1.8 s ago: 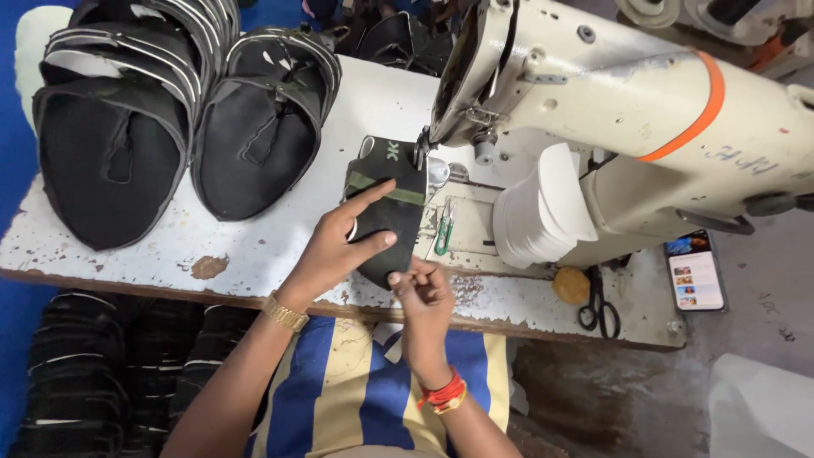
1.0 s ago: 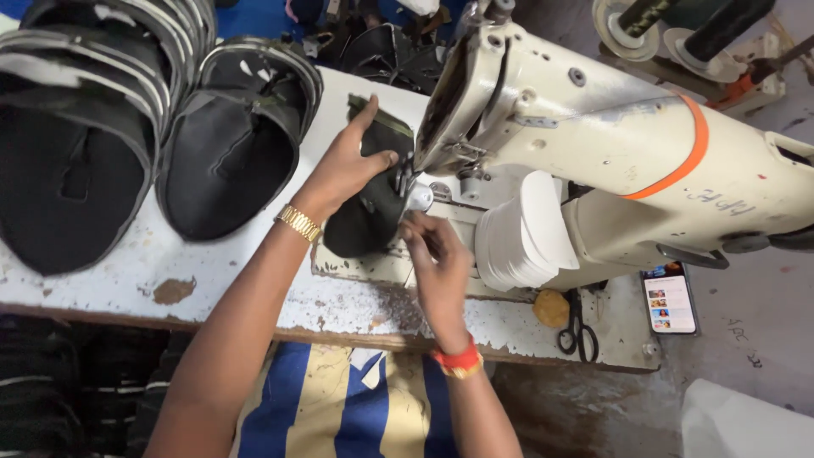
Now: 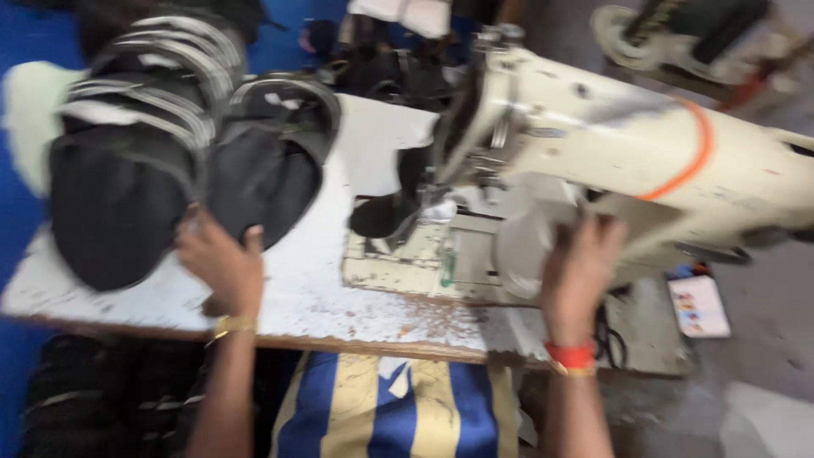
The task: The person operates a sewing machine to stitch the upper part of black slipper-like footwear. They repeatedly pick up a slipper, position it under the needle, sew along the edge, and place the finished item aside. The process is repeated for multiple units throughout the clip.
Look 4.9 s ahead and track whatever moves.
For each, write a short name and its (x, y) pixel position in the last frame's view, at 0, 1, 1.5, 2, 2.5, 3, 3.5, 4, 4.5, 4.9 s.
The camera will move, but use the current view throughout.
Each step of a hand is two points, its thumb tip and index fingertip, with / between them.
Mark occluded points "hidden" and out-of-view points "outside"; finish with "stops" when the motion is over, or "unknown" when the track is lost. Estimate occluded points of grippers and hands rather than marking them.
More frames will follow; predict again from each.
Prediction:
black shoe upper with green stripe: (399, 204) (399, 204) (399, 204) (399, 204) (399, 204) (399, 204) (399, 204) (399, 204) (440, 108) (463, 56)
black shoe upper with green stripe: (261, 181) (322, 238) (300, 267) (325, 302) (348, 298) (352, 284) (394, 268) (412, 227) (404, 228) (405, 225)
white half-round stiffener: hidden (367, 341) (372, 358) (377, 374) (382, 259) hidden hidden hidden hidden hidden
left hand: (259, 228)/(195, 205) (304, 319)/(305, 288) unknown
right hand: (562, 236)/(585, 206) (379, 334)/(368, 309) (352, 356)/(345, 346) (388, 369)/(386, 364) (411, 288)/(406, 249) (366, 326)/(375, 268) (412, 309)/(425, 258) (423, 263)/(448, 226) (468, 222)/(463, 208) (469, 208)/(472, 198)

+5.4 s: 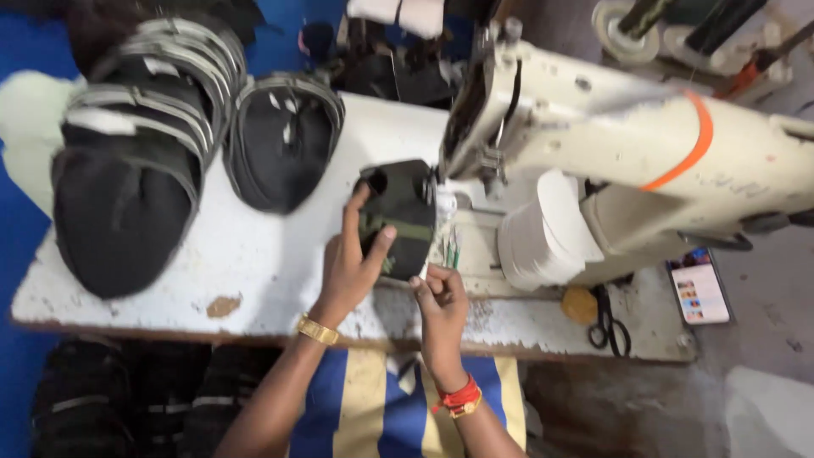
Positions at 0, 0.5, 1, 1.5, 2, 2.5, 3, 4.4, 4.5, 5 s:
black shoe upper with green stripe: (399, 219) (396, 225) (398, 206) (398, 188) stops
black shoe upper with green stripe: (282, 149) (282, 149) (282, 149) (282, 149) (282, 149) (282, 149) (282, 137) (283, 316) (281, 311) (314, 306)
white half-round stiffener: hidden hidden hidden hidden hidden (568, 211) (459, 324) (357, 379) (384, 327) (345, 277)
left hand: (396, 234)/(365, 193) (403, 245)/(391, 192) (414, 171)/(375, 108) (361, 153)/(324, 114) (251, 192)/(203, 175) (286, 167)/(249, 165) (263, 170)/(241, 160) (282, 327)/(300, 316) (283, 328)/(297, 316) (307, 315)/(318, 290)
right hand: (418, 284)/(423, 272) (403, 291)/(412, 274) (438, 236)/(448, 218) (535, 207)/(562, 195) (530, 215)/(548, 205) (580, 245)/(581, 231) (466, 325)/(470, 318) (372, 367)/(363, 361) (399, 329)/(389, 324) (363, 318)/(354, 277)

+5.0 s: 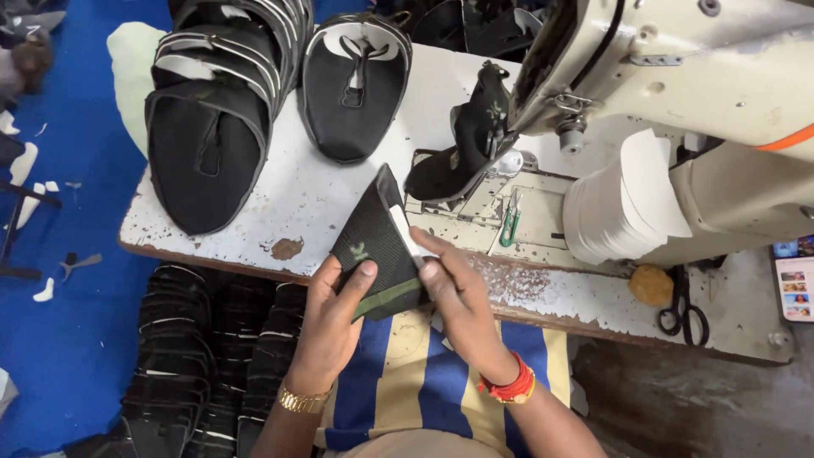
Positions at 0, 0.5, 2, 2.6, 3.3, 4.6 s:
black shoe upper with green stripe: (376, 254) (398, 263) (469, 170) (465, 182) (463, 196) (474, 140)
left hand: (368, 265)/(379, 242) (374, 256)/(397, 247) (477, 159)/(486, 136) (455, 166)/(448, 153) (464, 223)/(453, 162) (381, 113)/(336, 85)
right hand: (420, 275)/(414, 233) (411, 297)/(418, 243) (518, 166)/(531, 148) (551, 151)/(547, 142) (458, 264)/(466, 247) (609, 187)/(640, 170)

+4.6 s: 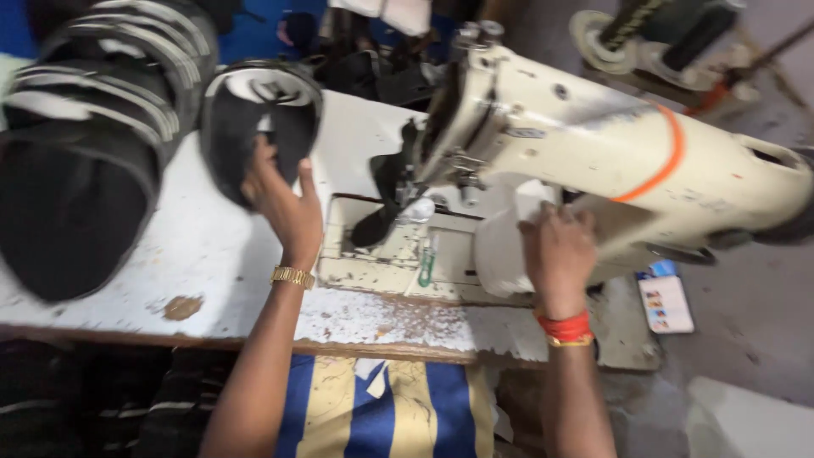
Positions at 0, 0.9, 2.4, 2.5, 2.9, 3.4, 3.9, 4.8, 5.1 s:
black shoe upper with green stripe: (388, 193) (388, 193) (388, 193) (388, 193) (388, 193) (388, 193) (388, 193) (434, 66) (446, 34)
black shoe upper with green stripe: (261, 131) (261, 145) (282, 299) (299, 311) (316, 306) (339, 301) (383, 261) (376, 225) (367, 233)
white half-round stiffener: hidden hidden (402, 288) (384, 275) (339, 283) (356, 286) hidden hidden hidden
left hand: (309, 163)/(261, 137) (241, 169)/(224, 155) (289, 327)/(282, 292) (300, 324)/(301, 289) (307, 318)/(314, 289) (317, 284)/(338, 277) (390, 244)/(388, 219) (394, 196)/(403, 180) (385, 200)/(391, 191)
right hand: (522, 228)/(545, 213) (534, 235)/(564, 205) (420, 306)/(419, 285) (406, 279)/(411, 245) (361, 310)/(347, 281) (350, 353)/(358, 298) (404, 297)/(412, 255) (442, 181)/(455, 152) (476, 101)/(505, 77)

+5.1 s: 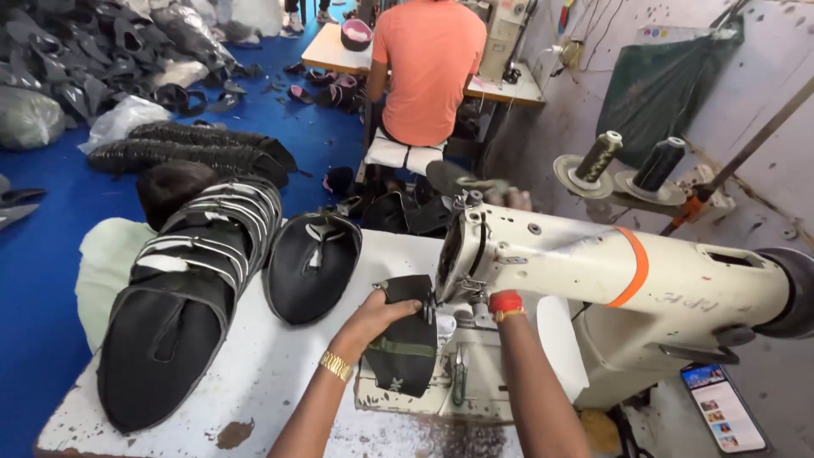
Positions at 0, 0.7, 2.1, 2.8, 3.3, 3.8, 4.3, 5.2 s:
black shoe upper with green stripe: (402, 337) (411, 353) (415, 313) stops
black shoe upper with green stripe: (312, 268) (312, 268) (312, 268) (312, 268) (292, 299) (315, 364) (330, 409) (373, 384)
white half-round stiffener: hidden hidden hidden hidden (420, 431) (332, 418) (348, 399) (378, 362)
left hand: (415, 307)/(420, 299) (414, 374)/(388, 317) (402, 266)/(389, 244) (289, 288)/(265, 284) (274, 320)/(257, 307) unknown
right hand: (483, 221)/(505, 201) (425, 416)/(429, 402) (530, 328)/(558, 321) (547, 361)/(557, 329) (428, 437)/(428, 426) (358, 419)/(349, 410) (391, 440)/(388, 428) (378, 434)/(386, 371)

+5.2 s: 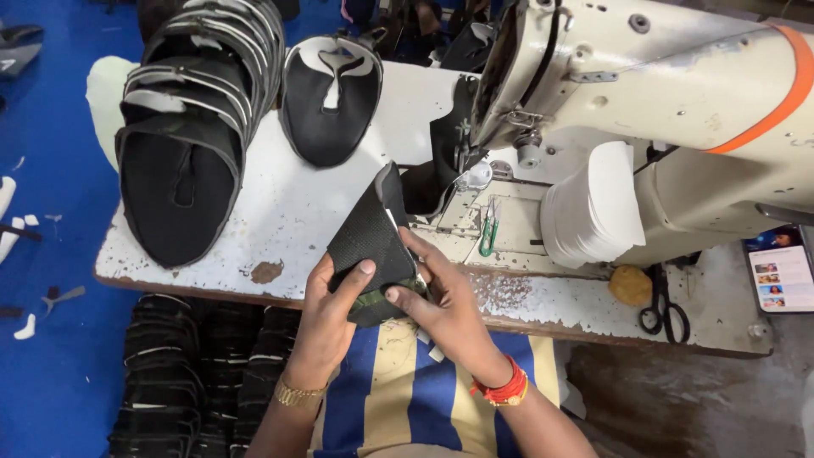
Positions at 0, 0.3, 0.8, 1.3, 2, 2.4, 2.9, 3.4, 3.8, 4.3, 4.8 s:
black shoe upper with green stripe: (378, 249) (378, 263) (436, 232) (425, 209) (435, 198) (428, 207) (427, 212) (423, 208) (425, 180) (438, 152) (438, 152)
left hand: (367, 264)/(375, 240) (365, 252)/(385, 236) (444, 204)/(444, 188) (441, 177)/(447, 159) (451, 162)/(456, 149) (421, 189)/(404, 161) (436, 248)/(413, 176) (429, 219)/(408, 161) (437, 153)/(412, 112) (455, 109)/(424, 54) (316, 144)/(266, 128)
right hand: (392, 294)/(402, 231) (394, 303)/(400, 243) (458, 264)/(468, 215) (439, 236)/(459, 200) (507, 178)/(502, 162) (517, 182)/(531, 169) (447, 280)/(456, 269) (425, 268)/(447, 238) (446, 210)/(460, 190) (601, 186)/(627, 176) (585, 196)/(626, 170)

